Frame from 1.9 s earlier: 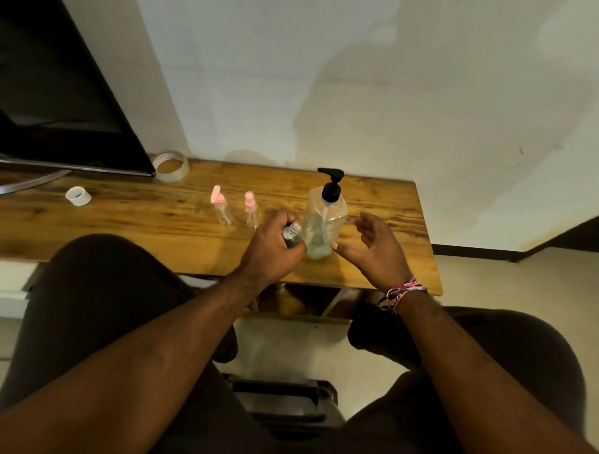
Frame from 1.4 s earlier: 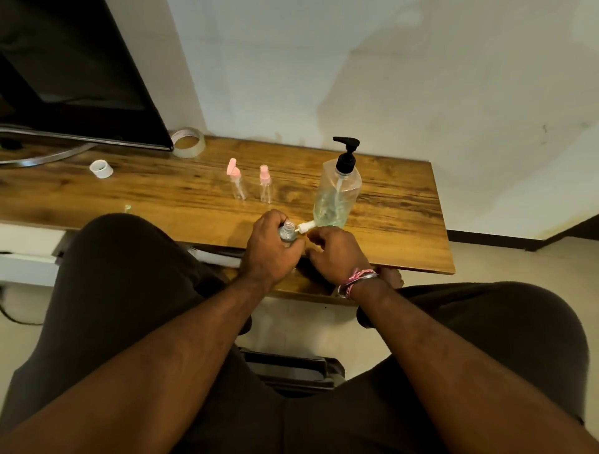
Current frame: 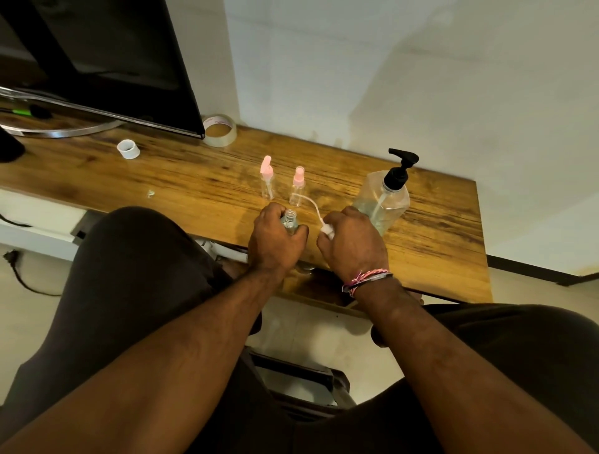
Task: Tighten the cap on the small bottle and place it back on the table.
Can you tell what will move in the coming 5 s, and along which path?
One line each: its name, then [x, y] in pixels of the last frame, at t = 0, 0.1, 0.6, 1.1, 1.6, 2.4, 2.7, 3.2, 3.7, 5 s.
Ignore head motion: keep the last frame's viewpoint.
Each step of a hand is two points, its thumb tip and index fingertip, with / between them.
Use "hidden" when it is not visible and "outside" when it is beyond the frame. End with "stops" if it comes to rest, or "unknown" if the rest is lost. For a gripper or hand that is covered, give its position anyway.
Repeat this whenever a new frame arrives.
small clear bottle (white-topped): [289, 223] [287, 221] [288, 220] [295, 226] [305, 231] [309, 228] [310, 228] [308, 225] stops
white spray cap with tube: [328, 229] [329, 225] [344, 219] [336, 224] [318, 214] [315, 210] [316, 211] [313, 202] stops
left hand: [304, 227]/[289, 215] [302, 225]/[286, 213] [302, 225]/[288, 215] [309, 230]/[295, 217] [321, 232]/[305, 222] [328, 225]/[323, 208] [327, 224]/[326, 221] [329, 214]/[324, 215] [322, 218]/[320, 211] [324, 218]/[322, 202]
right hand: [323, 229]/[326, 218] [323, 223]/[325, 210] [343, 216]/[334, 207] [335, 223]/[323, 212] [316, 223]/[312, 209] [312, 220]/[307, 208] [310, 218]/[312, 213] [288, 205]/[320, 214] [306, 215]/[307, 204] [307, 217]/[307, 200]

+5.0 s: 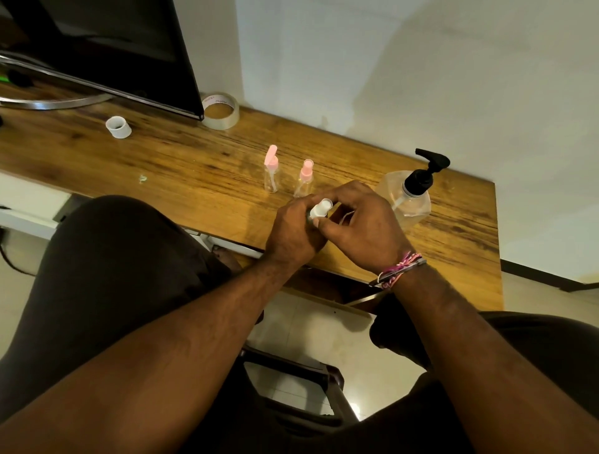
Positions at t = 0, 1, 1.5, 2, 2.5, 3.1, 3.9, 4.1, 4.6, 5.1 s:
small clear bottle (white-topped): [313, 221] hidden hidden hidden [320, 217] [324, 230] [315, 225] [314, 227] [312, 211] [309, 204]
white spray cap with tube: [322, 208] [324, 207] [322, 207] [323, 204] [332, 197] [339, 207] [329, 203] [330, 206] [316, 191] [320, 186]
left hand: [332, 219]/[332, 201] [337, 216]/[332, 216] [336, 218]/[328, 212] [333, 214]/[332, 203] [338, 225]/[334, 208] [333, 251]/[334, 240] [335, 235]/[331, 224] [332, 235]/[332, 228] [323, 214]/[326, 219] [321, 215]/[312, 192]
right hand: [315, 220]/[316, 199] [299, 213]/[328, 208] [308, 217]/[323, 210] [313, 213]/[318, 203] [319, 206]/[327, 196] [310, 204]/[337, 219] [302, 194]/[329, 216] [311, 193]/[330, 218] [293, 198]/[320, 200] [301, 207]/[315, 195]

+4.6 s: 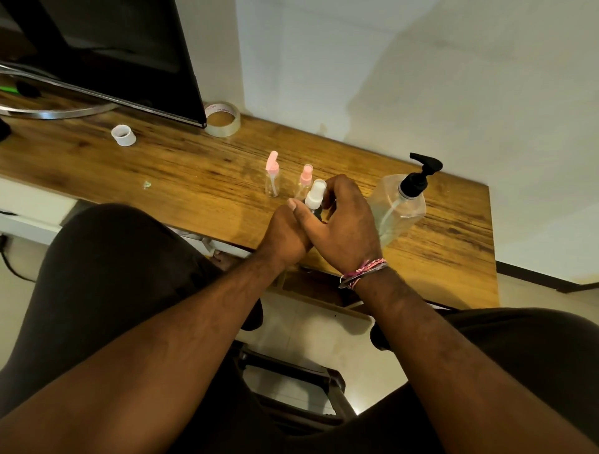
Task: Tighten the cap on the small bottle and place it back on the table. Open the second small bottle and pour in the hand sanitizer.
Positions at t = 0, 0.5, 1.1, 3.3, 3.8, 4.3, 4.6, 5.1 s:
small clear bottle (white-topped): [312, 213] [309, 208] [327, 192] [336, 137] stops
white spray cap with tube: [315, 194] [319, 190] [333, 176] [343, 117] stops
pink spray cap with tube: [306, 174] [306, 174] [307, 173] hidden hidden [329, 192] [322, 192] [323, 202]
left hand: [323, 216]/[325, 221] [321, 218]/[312, 196] [316, 191]/[292, 171] unknown
right hand: [294, 201]/[320, 202] [301, 209]/[315, 198] [321, 193]/[332, 181] unknown

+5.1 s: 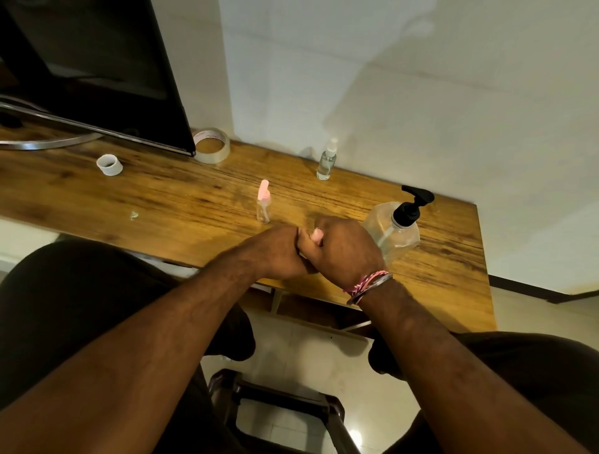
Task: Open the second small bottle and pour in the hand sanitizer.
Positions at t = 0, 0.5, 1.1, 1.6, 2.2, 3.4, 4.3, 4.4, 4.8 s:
small clear bottle (pink-topped): hidden [301, 252] [301, 248] [302, 246] [303, 228] [304, 240] [308, 241] [308, 242] [330, 227]
pink spray cap with tube: [316, 236] [313, 240] [312, 238] [320, 233] [341, 205] [319, 263] [313, 262] stops
left hand: [322, 268]/[312, 264] [310, 265]/[301, 261] [312, 262]/[304, 254] [310, 261]/[302, 255] [318, 234]/[303, 240] [312, 251]/[304, 251] [317, 253]/[307, 250] [318, 254]/[308, 250] [345, 239]/[319, 254]
right hand: [299, 228]/[318, 242] [298, 249]/[306, 219] [308, 243]/[298, 228] [312, 235]/[314, 230] [332, 204]/[342, 199] [316, 261]/[327, 266] [313, 262]/[332, 263] [316, 262]/[333, 262] [353, 244]/[352, 248]

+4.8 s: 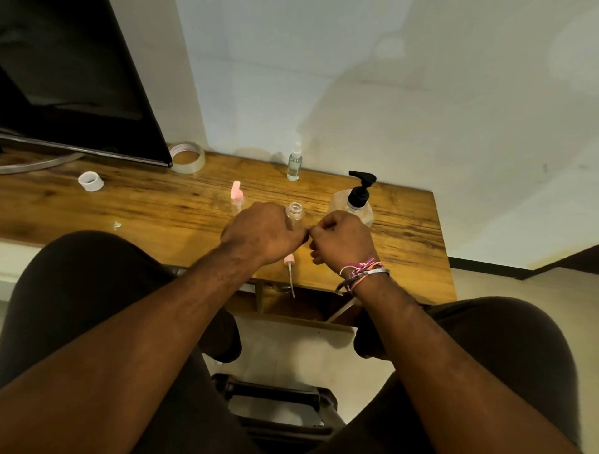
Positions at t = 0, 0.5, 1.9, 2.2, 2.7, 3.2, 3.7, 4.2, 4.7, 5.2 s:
small clear bottle (pink-topped): [294, 214] [328, 199] [337, 185] [335, 189] [335, 184] [334, 185] stops
left hand: [308, 223]/[287, 239] [331, 215]/[321, 216] [344, 197]/[342, 192] [345, 198]/[343, 190] [346, 194]/[343, 187] [343, 197]/[340, 189] [341, 201]/[340, 192] [343, 198]/[342, 189] [342, 203]/[343, 196] [343, 203]/[343, 195]
right hand: [315, 227]/[315, 231] [365, 195]/[367, 199] [364, 171]/[342, 188] [361, 173]/[341, 193] [357, 178]/[340, 191] [358, 174]/[334, 188] [362, 178]/[341, 203] [361, 170]/[340, 185] [364, 172]/[338, 193] [364, 173]/[341, 198]

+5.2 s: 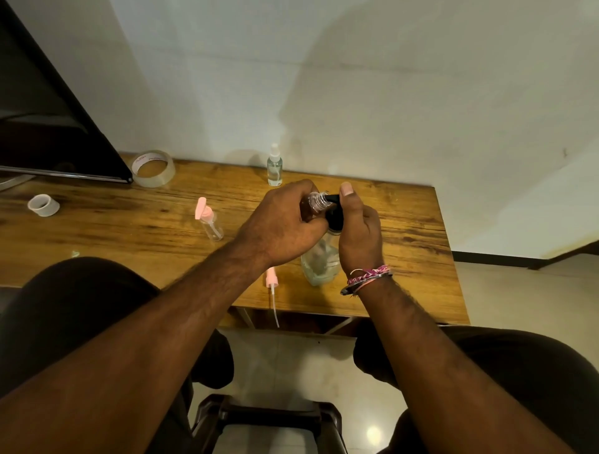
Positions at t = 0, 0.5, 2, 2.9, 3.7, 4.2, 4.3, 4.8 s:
left hand: [325, 219]/[323, 212] [322, 219]/[319, 210] [322, 219]/[320, 210] [320, 218]/[317, 210] [317, 217]/[310, 205] stops
right hand: [347, 185]/[322, 214] [346, 191]/[315, 204] [345, 191]/[324, 220] [342, 191]/[322, 217] [340, 188]/[316, 215] [335, 188]/[314, 213] [336, 194]/[318, 215] [341, 188]/[311, 206]

